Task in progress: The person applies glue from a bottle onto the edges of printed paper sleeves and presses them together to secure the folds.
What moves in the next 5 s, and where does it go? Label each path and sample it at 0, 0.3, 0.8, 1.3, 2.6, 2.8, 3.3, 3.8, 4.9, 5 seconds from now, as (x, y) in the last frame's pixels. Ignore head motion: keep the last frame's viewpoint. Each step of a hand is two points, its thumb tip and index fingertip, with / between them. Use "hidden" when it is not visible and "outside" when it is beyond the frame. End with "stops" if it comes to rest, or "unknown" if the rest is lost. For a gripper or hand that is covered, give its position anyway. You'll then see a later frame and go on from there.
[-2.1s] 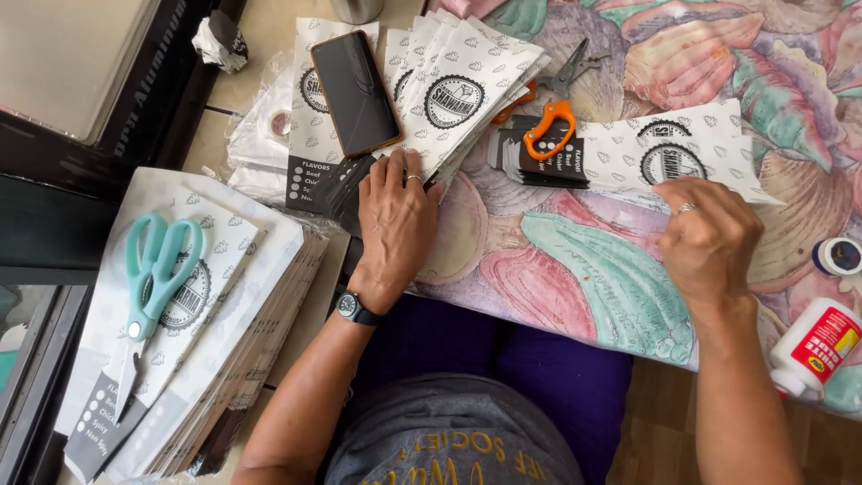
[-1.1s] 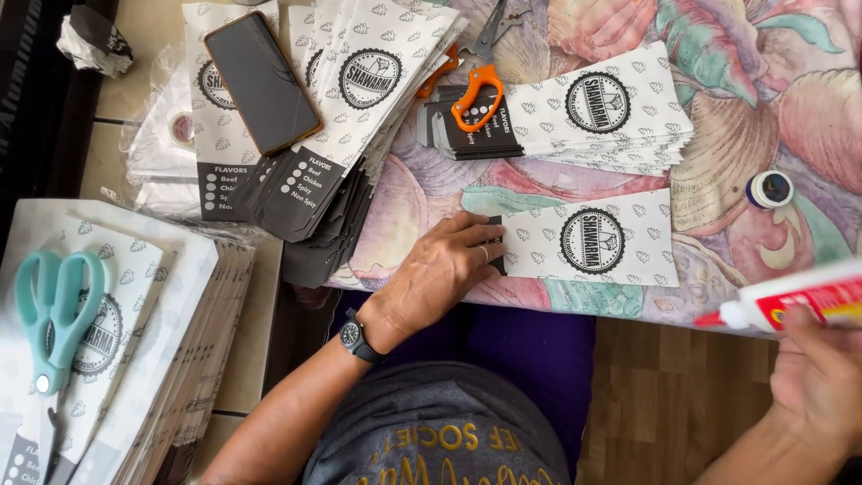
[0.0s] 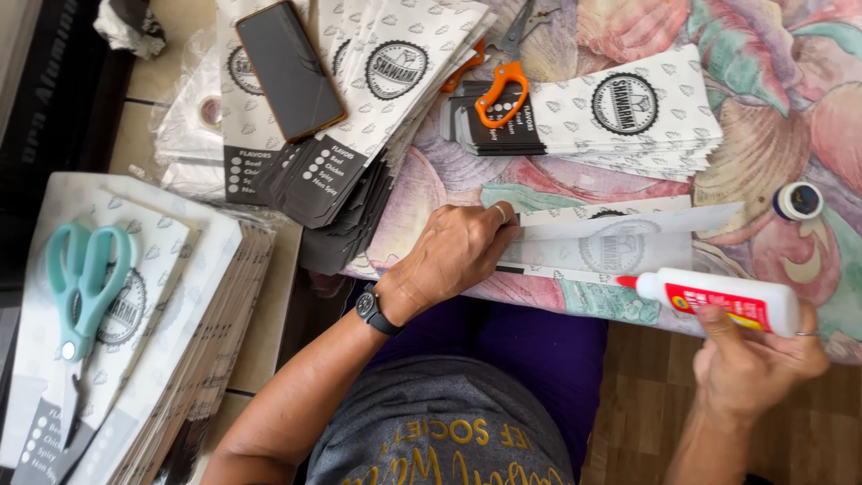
white glue bottle with red label: (718, 300) (591, 280) (714, 274) (779, 275) (778, 289) stops
left hand: (514, 228)/(502, 229) (515, 217)/(496, 221) (517, 235)/(507, 235) (488, 257)/(492, 245) (483, 266)/(499, 258) (477, 269)/(501, 260) (484, 267)/(485, 266) (507, 252)/(480, 210) (474, 253)/(457, 205) (469, 255)/(457, 204)
right hand: (709, 301)/(760, 300) (584, 286)/(620, 280) (708, 281)/(761, 250) (758, 280)/(759, 282) (654, 294)/(650, 298) (591, 269)/(597, 255) (568, 280)/(587, 211) (568, 280)/(591, 206) (548, 336)/(600, 246) (558, 341)/(613, 262)

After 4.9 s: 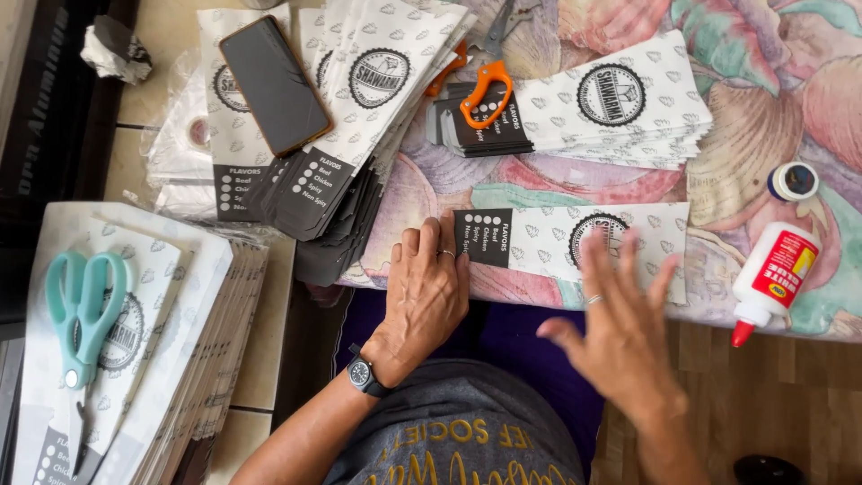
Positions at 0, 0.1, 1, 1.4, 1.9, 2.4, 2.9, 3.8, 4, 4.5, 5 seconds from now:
white glue bottle with red label: (777, 272) (777, 272) (777, 272) (777, 272) (777, 272) (777, 272) (823, 316) (768, 309) (672, 292) (524, 266) (795, 261)
printed shawarma paper sleeve: (575, 242) (577, 242) (420, 140) (384, 129) (365, 110) stops
printed shawarma paper sleeve: (587, 100) (587, 100) (587, 100) (582, 104) (574, 240) (574, 251) (580, 245) (583, 246) (585, 241) (586, 232) (575, 246)
left hand: (465, 255)/(445, 209) (460, 257)/(445, 208) (358, 165)/(353, 161) (382, 165)/(366, 160) (382, 165)/(347, 132) (518, 287)/(514, 261) (506, 260)/(510, 257) (517, 229)/(499, 233) (511, 220)/(489, 232) (510, 210)/(503, 221) (517, 275)/(501, 261)
right hand: (542, 334)/(587, 241) (554, 338)/(604, 256) (604, 151)/(604, 103) (630, 145)/(587, 126) (600, 275)/(582, 266) (774, 281)/(851, 271) (840, 332)/outside (761, 311)/(822, 323) (670, 296)/(721, 292) (518, 278)/(554, 260) (819, 249)/(826, 249)

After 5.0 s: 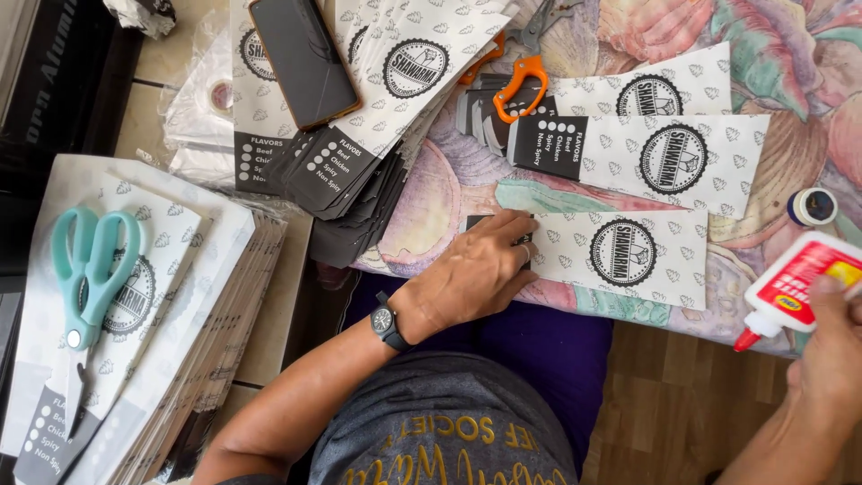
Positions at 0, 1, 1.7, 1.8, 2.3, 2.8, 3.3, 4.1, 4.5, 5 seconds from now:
left hand: (535, 274)/(519, 259) (480, 269)/(493, 260) (498, 273)/(522, 268) (496, 277)/(518, 269) (495, 277)/(515, 271) (489, 273)/(513, 269) (587, 247)/(586, 245) (488, 263)/(470, 214) (486, 259)/(467, 212) (536, 302)/(551, 273)
right hand: (827, 275)/(833, 275) (663, 291)/(655, 293) (675, 291)/(651, 289) (680, 303)/(614, 283) (642, 302)/(611, 285) (614, 293)/(646, 208) (615, 297)/(643, 210) (545, 333)/(573, 222) (660, 273)/(722, 213) (684, 328)/(742, 276)

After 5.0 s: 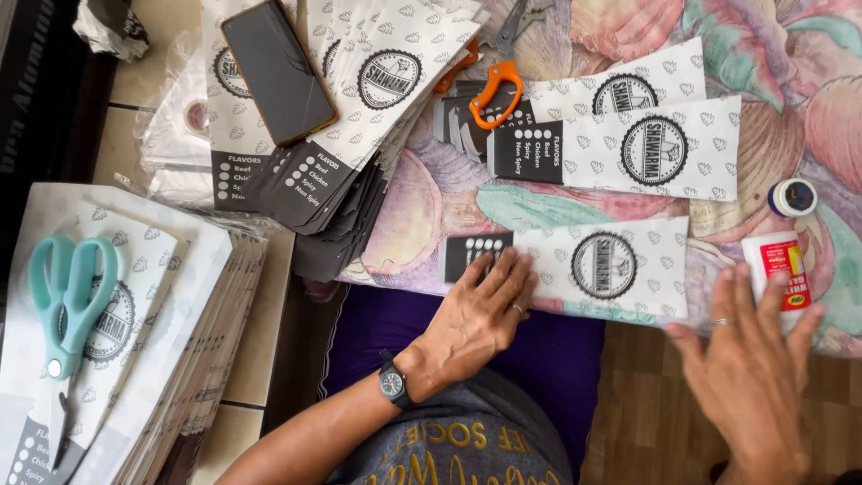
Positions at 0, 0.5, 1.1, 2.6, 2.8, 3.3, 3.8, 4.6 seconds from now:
white glue bottle with red label: (778, 273) (778, 273) (778, 273) (823, 328) (821, 331) (711, 304) (748, 303) (559, 281)
printed shawarma paper sleeve: (579, 263) (389, 113) (372, 93) stops
printed shawarma paper sleeve: (628, 150) (624, 153) (572, 236) (576, 247) (575, 248) (580, 249) (578, 244) (571, 236)
left hand: (524, 305)/(538, 275) (353, 148)/(343, 139) (404, 169)/(350, 135) (537, 274)/(527, 258) (534, 276)/(525, 263) (531, 237)/(517, 242) (528, 220)/(511, 220) (526, 221)/(517, 224)
right hand: (672, 324)/(728, 270) (626, 205)/(626, 165) (602, 277)/(576, 259) (839, 335)/outside (836, 345)/outside (694, 303)/(721, 312) (731, 300)/(757, 325) (551, 297)/(584, 274)

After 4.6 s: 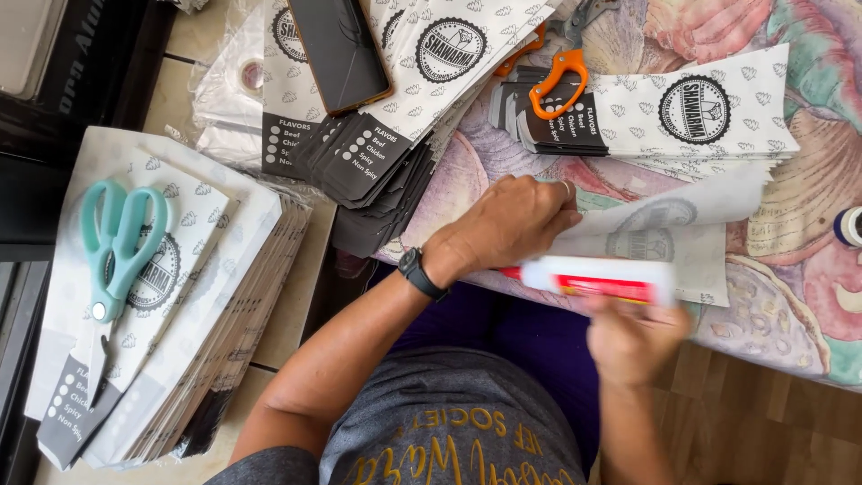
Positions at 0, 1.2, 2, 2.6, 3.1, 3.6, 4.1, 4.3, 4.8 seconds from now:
white glue bottle with red label: (599, 282) (843, 321) stops
printed shawarma paper sleeve: (622, 236) (633, 242) (638, 244) (640, 243) (638, 243) stops
left hand: (573, 216)/(561, 218) (522, 242)/(537, 235) (531, 246)/(543, 241) (538, 255)/(554, 244) (545, 260)/(556, 246) (618, 253)/(616, 234) (514, 216)/(499, 182) (502, 223)/(482, 183) (568, 247)/(576, 197)
right hand: (586, 297)/(623, 277) (682, 299)/(674, 294) (690, 296)/(678, 302) (649, 315)/(647, 286) (613, 278)/(650, 263) (625, 282)/(675, 213) (625, 283)/(676, 210) (625, 284)/(677, 212) (672, 271)/(738, 217)

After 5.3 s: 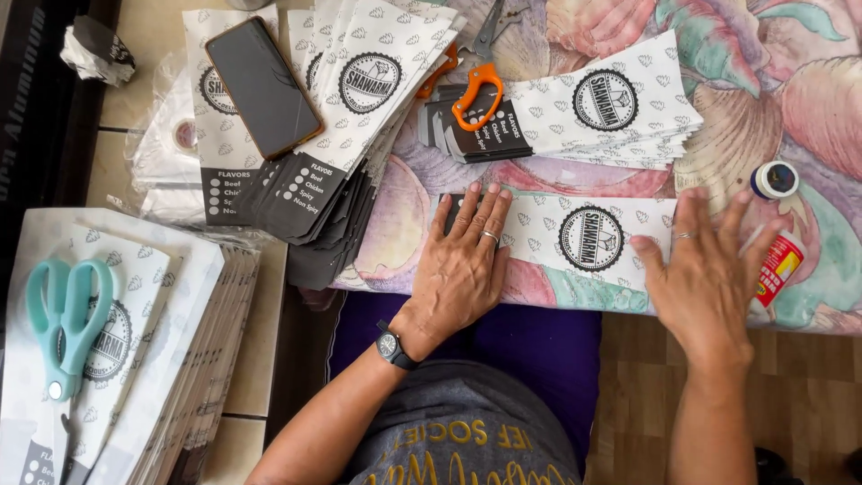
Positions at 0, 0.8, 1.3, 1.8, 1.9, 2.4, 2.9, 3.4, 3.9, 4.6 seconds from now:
white glue bottle with red label: (776, 269) (776, 269) (776, 269) (776, 269) (776, 269) (776, 269) (796, 294) (796, 306) (793, 305) (708, 286)
printed shawarma paper sleeve: (567, 234) (537, 274) (366, 129) (355, 111) stops
printed shawarma paper sleeve: (582, 108) (582, 108) (582, 108) (588, 144) (579, 186) (556, 247) (563, 242) (565, 243) (567, 243) (573, 243)
left hand: (507, 247)/(508, 192) (479, 277)/(533, 248) (327, 144)/(320, 144) (396, 182)/(342, 138) (399, 182)/(342, 137) (509, 287)/(507, 258) (510, 270)/(513, 249) (502, 265)/(510, 261) (502, 266)/(510, 258) (509, 231)/(497, 235)
right hand: (635, 234)/(694, 192) (665, 217)/(691, 177) (588, 158)/(580, 124) (603, 179)/(590, 167) (595, 211)/(581, 208) (758, 272)/(818, 258) (822, 296)/(841, 268) (835, 318)/(854, 293) (824, 322)/outside (699, 291)/(754, 277)

